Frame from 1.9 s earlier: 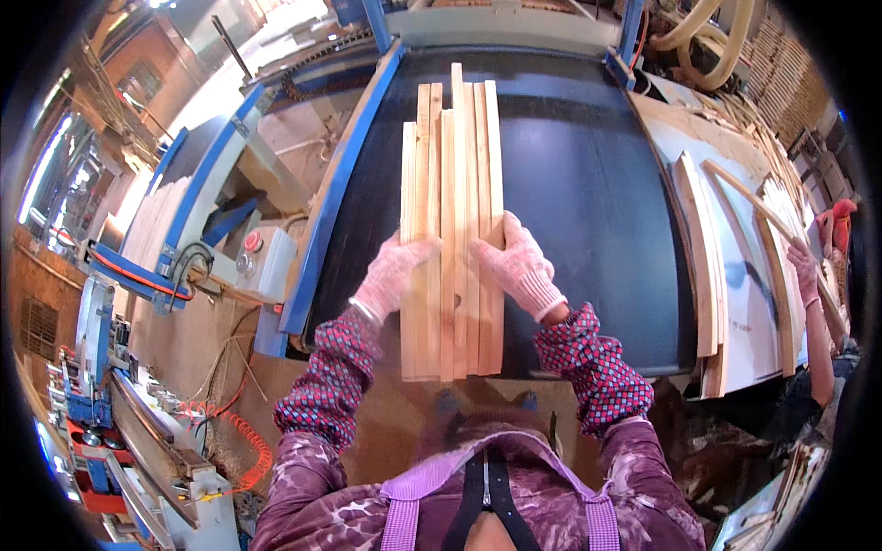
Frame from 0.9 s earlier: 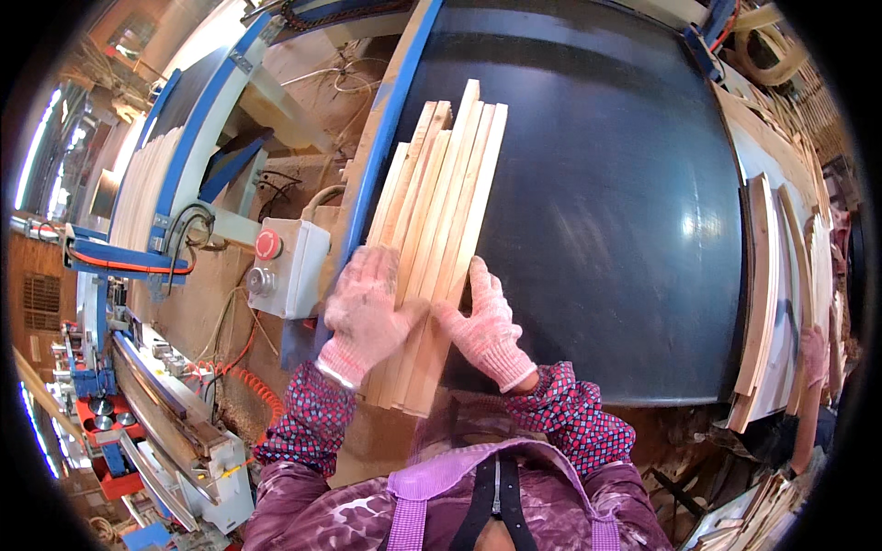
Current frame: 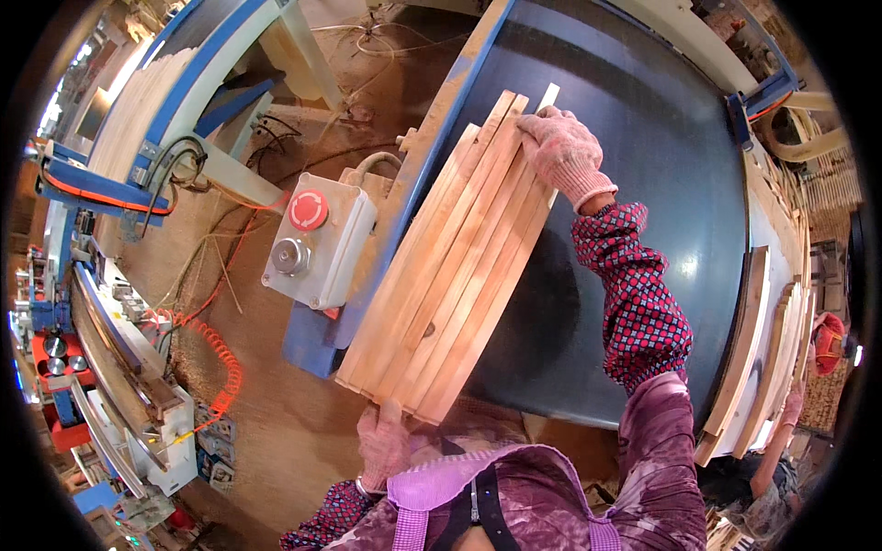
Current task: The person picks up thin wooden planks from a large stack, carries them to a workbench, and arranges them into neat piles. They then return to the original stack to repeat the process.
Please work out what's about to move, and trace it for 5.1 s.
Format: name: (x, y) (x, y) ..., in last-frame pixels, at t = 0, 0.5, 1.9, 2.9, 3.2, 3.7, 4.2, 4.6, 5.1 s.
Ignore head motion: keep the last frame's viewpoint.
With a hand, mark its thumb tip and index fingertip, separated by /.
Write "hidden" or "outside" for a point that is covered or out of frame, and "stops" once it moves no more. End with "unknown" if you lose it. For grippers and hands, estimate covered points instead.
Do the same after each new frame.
single short wooden strip: (466, 251) (467, 261) (444, 283) (488, 276) (567, 292) (512, 251) hidden hidden hidden
small bundle of short wooden strips: (741, 344) (741, 344) (741, 344) (741, 344) (741, 344) (741, 344) (741, 344) (708, 335) (556, 261)
left hand: (418, 423)/(395, 401) (389, 398)/(392, 382) (401, 437)/(372, 406) (535, 315)/(521, 284) (445, 368)/(413, 279) (415, 384)/(367, 326) (590, 460)/(605, 396) (584, 462)/(609, 414) (471, 479)/(479, 425)
right hand: (528, 133)/(526, 122) (531, 167)/(521, 151) (519, 79)/(531, 85) (506, 389)/(565, 320) (510, 350)/(544, 304) (432, 339)/(472, 320) (729, 355)/(747, 360) (706, 349)/(705, 353) (537, 269)/(566, 273)

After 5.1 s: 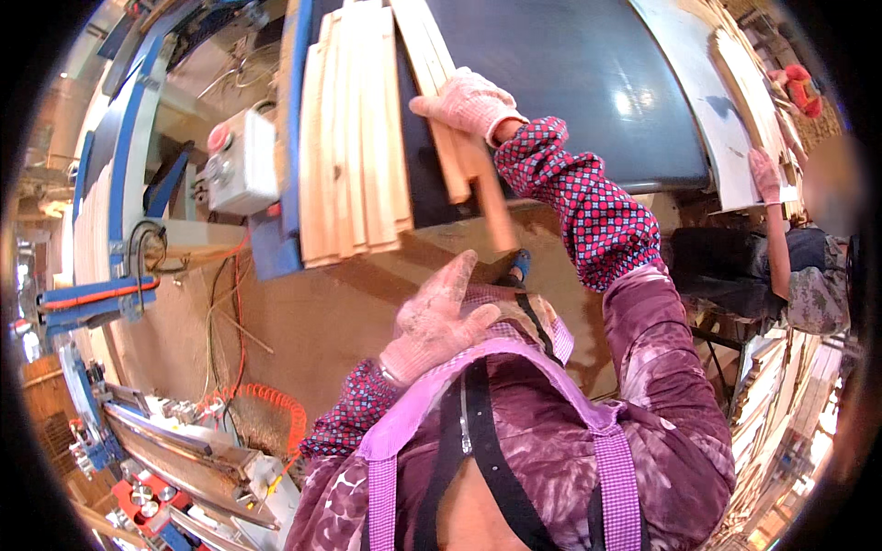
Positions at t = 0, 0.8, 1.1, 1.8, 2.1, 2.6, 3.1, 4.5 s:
small bundle of short wooden strips: (444, 94) (416, 111) (413, 115) (450, 106) (450, 106) hidden hidden hidden
left hand: (492, 313)/(465, 254) (464, 230)/(464, 234) (438, 275)/(438, 267) (411, 230)/(425, 231) (447, 338)/(454, 340) (461, 501)/(459, 499) (467, 518)/(459, 511) outside
right hand: (420, 100)/(457, 96) (454, 138)/(461, 123) (428, 133)/(440, 114) (471, 366)/(474, 356) (460, 427)/(464, 418) (421, 497)/(423, 489) (389, 482)/(386, 475) outside/(395, 549)

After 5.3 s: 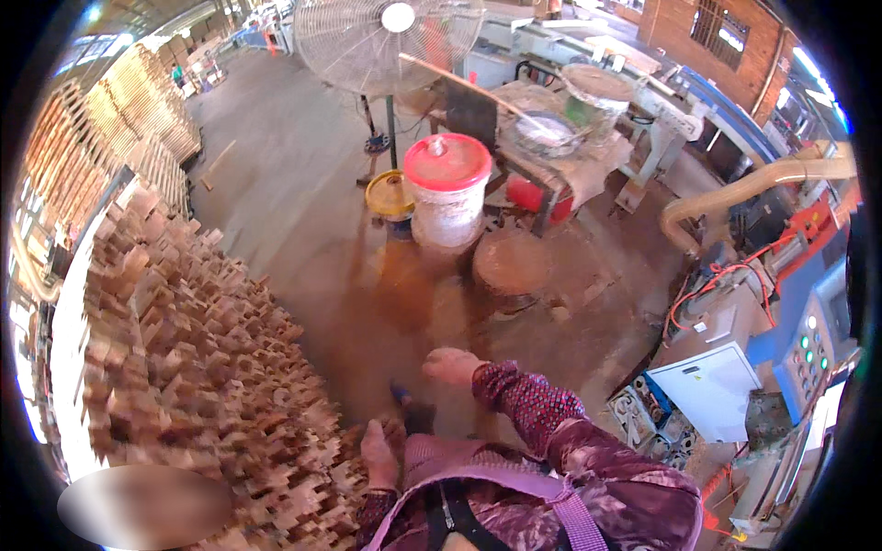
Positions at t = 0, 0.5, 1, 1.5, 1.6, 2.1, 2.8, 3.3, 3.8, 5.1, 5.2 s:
left hand: (375, 422)/(384, 418) (292, 265)/(303, 268) (264, 196)/(273, 200) (241, 163)/(242, 165) (229, 146)/(231, 149) (231, 176)/(232, 180) (217, 125)/(219, 129) (229, 126)/(228, 130) (231, 103)/(232, 106) (225, 75)/(226, 78) (227, 74)/(228, 78)
right hand: (430, 372)/(429, 366) (432, 332)/(442, 337) (358, 210)/(363, 214) (319, 178)/(325, 181) (318, 179)/(322, 184) (276, 135)/(284, 138) (270, 121)/(273, 123) (262, 87)/(265, 89) (263, 89)/(266, 91) (255, 78)/(257, 79) (255, 78)/(259, 79)

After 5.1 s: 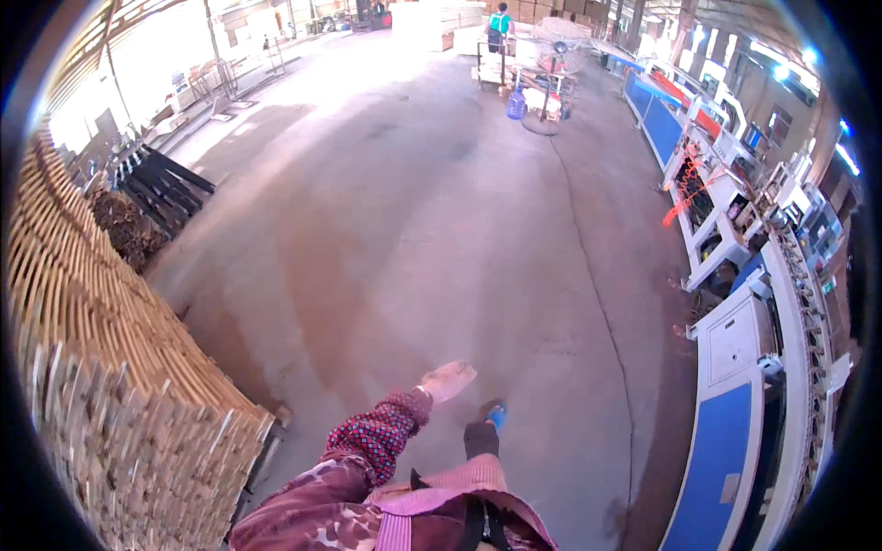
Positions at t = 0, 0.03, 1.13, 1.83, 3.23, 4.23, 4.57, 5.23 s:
left hand: (468, 377)/(463, 378) (482, 371)/(478, 374) (514, 189)/(517, 186) (526, 165)/(523, 165) (590, 96)/(589, 99) (573, 88)/(572, 89) (581, 73)/(581, 74) (564, 82)/(563, 83)
right hand: (508, 526)/(514, 524) (513, 522)/(521, 519) (584, 288)/(581, 288) (596, 167)/(598, 174) (606, 102)/(606, 105) (607, 101)/(607, 101) (604, 100)/(604, 102) (585, 77)/(586, 79)

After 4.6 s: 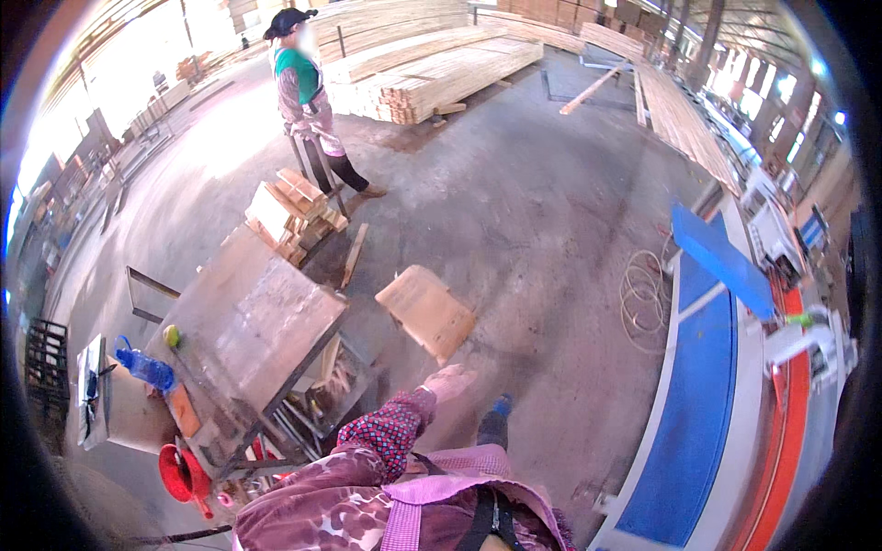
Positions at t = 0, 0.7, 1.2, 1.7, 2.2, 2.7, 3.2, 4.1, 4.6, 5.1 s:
left hand: (461, 388)/(466, 381) (420, 346)/(417, 347) (471, 163)/(465, 169) (449, 171)/(445, 177) (450, 112)/(450, 113) (464, 112)/(461, 115) (481, 79)/(481, 80) (500, 73)/(498, 73) (525, 60)/(525, 62) (523, 59)/(522, 59)
right hand: (513, 492)/(513, 491) (545, 292)/(546, 299) (539, 243)/(539, 243) (522, 140)/(526, 147) (541, 87)/(545, 95) (544, 101)/(545, 108) (526, 86)/(527, 91) (545, 71)/(545, 75) (548, 77)/(549, 81) (564, 65)/(564, 66)

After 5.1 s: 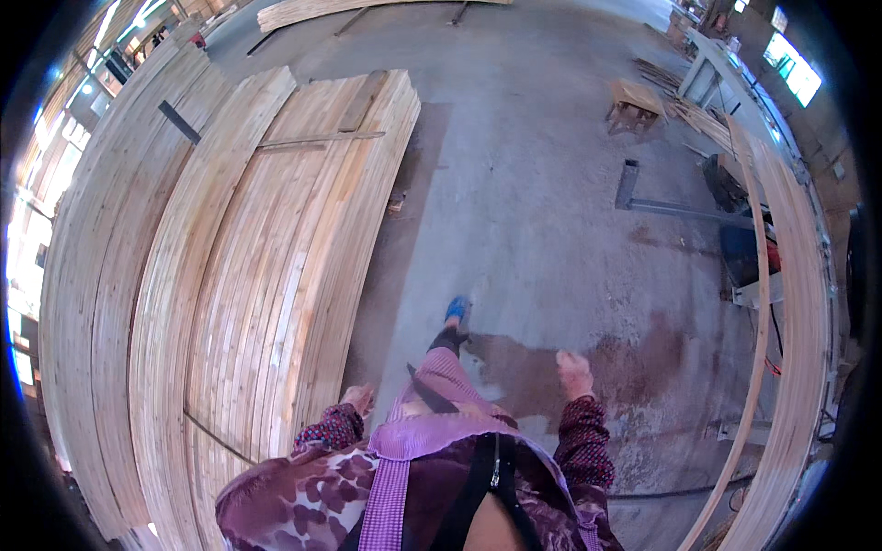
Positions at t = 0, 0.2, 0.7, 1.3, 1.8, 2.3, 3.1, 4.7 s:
long thin wooden plank: (763, 303) (763, 303) (763, 303) (763, 303) (763, 303) (756, 310) (767, 274) (761, 205)
long thin wooden plank: hidden hidden (781, 323) (781, 323) (781, 323) (781, 323) (760, 290) (726, 260)
left hand: (370, 391)/(367, 400) (385, 298)/(382, 309) (501, 131)/(500, 134) (547, 131)/(546, 133) (712, 163)/(736, 166) (716, 168)/(722, 181) (747, 185)/(754, 198) (737, 175)/(749, 180)
right hand: (557, 356)/(555, 360) (591, 278)/(586, 282) (636, 215)/(621, 217) (645, 208)/(638, 218) (690, 186)/(682, 199) (731, 218)/(726, 216) (749, 223)/(738, 221) (760, 203)/(758, 209)

